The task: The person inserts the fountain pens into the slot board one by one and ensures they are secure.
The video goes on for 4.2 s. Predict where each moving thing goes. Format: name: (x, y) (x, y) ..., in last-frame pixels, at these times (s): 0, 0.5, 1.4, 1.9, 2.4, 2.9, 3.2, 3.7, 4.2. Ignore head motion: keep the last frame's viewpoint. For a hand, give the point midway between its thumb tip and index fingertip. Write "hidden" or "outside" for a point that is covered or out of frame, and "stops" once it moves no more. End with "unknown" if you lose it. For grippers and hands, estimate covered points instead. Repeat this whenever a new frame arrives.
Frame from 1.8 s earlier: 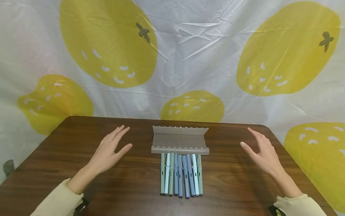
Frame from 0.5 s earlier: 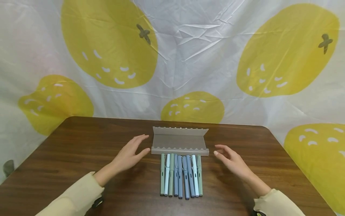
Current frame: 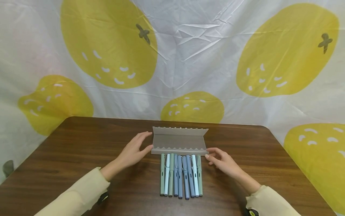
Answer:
sage green fountain pen: (200, 175) (200, 175) (201, 175) (201, 175) (205, 177) (206, 178) (208, 175) (210, 162) (210, 149)
left hand: (156, 138) (159, 133) (157, 125) stops
right hand: (206, 151) (202, 154) (198, 156) (198, 157) (198, 158) (199, 158) (202, 154) (207, 143) (210, 132)

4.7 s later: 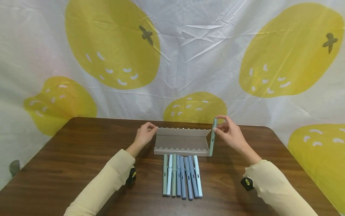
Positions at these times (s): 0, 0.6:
sage green fountain pen: (213, 137) (212, 130)

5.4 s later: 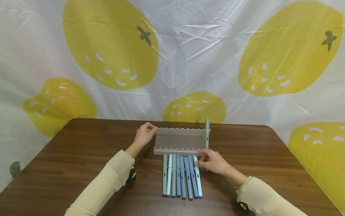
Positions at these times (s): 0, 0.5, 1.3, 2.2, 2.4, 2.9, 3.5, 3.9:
pale blue fountain pen: (197, 176) (198, 176) (206, 178) (204, 166) (204, 162) (203, 150) (201, 139) (203, 132)
right hand: (196, 156) (195, 158) (197, 160) (199, 147) (200, 142) (200, 133) (201, 124) (204, 118)

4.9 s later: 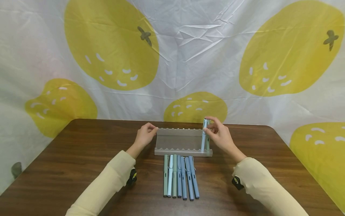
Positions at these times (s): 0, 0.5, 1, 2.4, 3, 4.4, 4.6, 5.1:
slate blue fountain pen: (194, 177) (194, 177) (194, 177) (194, 177) (194, 177) (194, 177) (194, 178) (201, 180)
right hand: (204, 123) (203, 124) (204, 122) (203, 121) (200, 130) (192, 157) (193, 158) (196, 159)

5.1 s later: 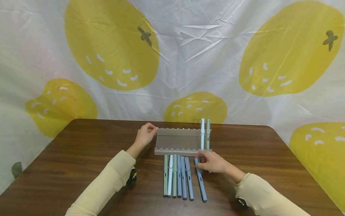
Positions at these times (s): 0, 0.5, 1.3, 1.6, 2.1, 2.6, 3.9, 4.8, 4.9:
slate blue fountain pen: (201, 179) (203, 180) (203, 172) (204, 168) (204, 159) (205, 149) (201, 133) (199, 137) (199, 137)
right hand: (196, 159) (195, 161) (196, 151) (198, 147) (201, 138) (203, 130) (203, 118) (200, 123) (199, 123)

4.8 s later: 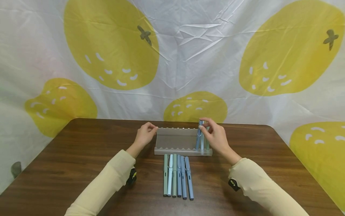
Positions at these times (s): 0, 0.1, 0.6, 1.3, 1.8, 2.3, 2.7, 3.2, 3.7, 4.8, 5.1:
right hand: (200, 122) (199, 122) (199, 123) (198, 124) (197, 123) (197, 123) (197, 123) (198, 123) (198, 130) (197, 145) (194, 152)

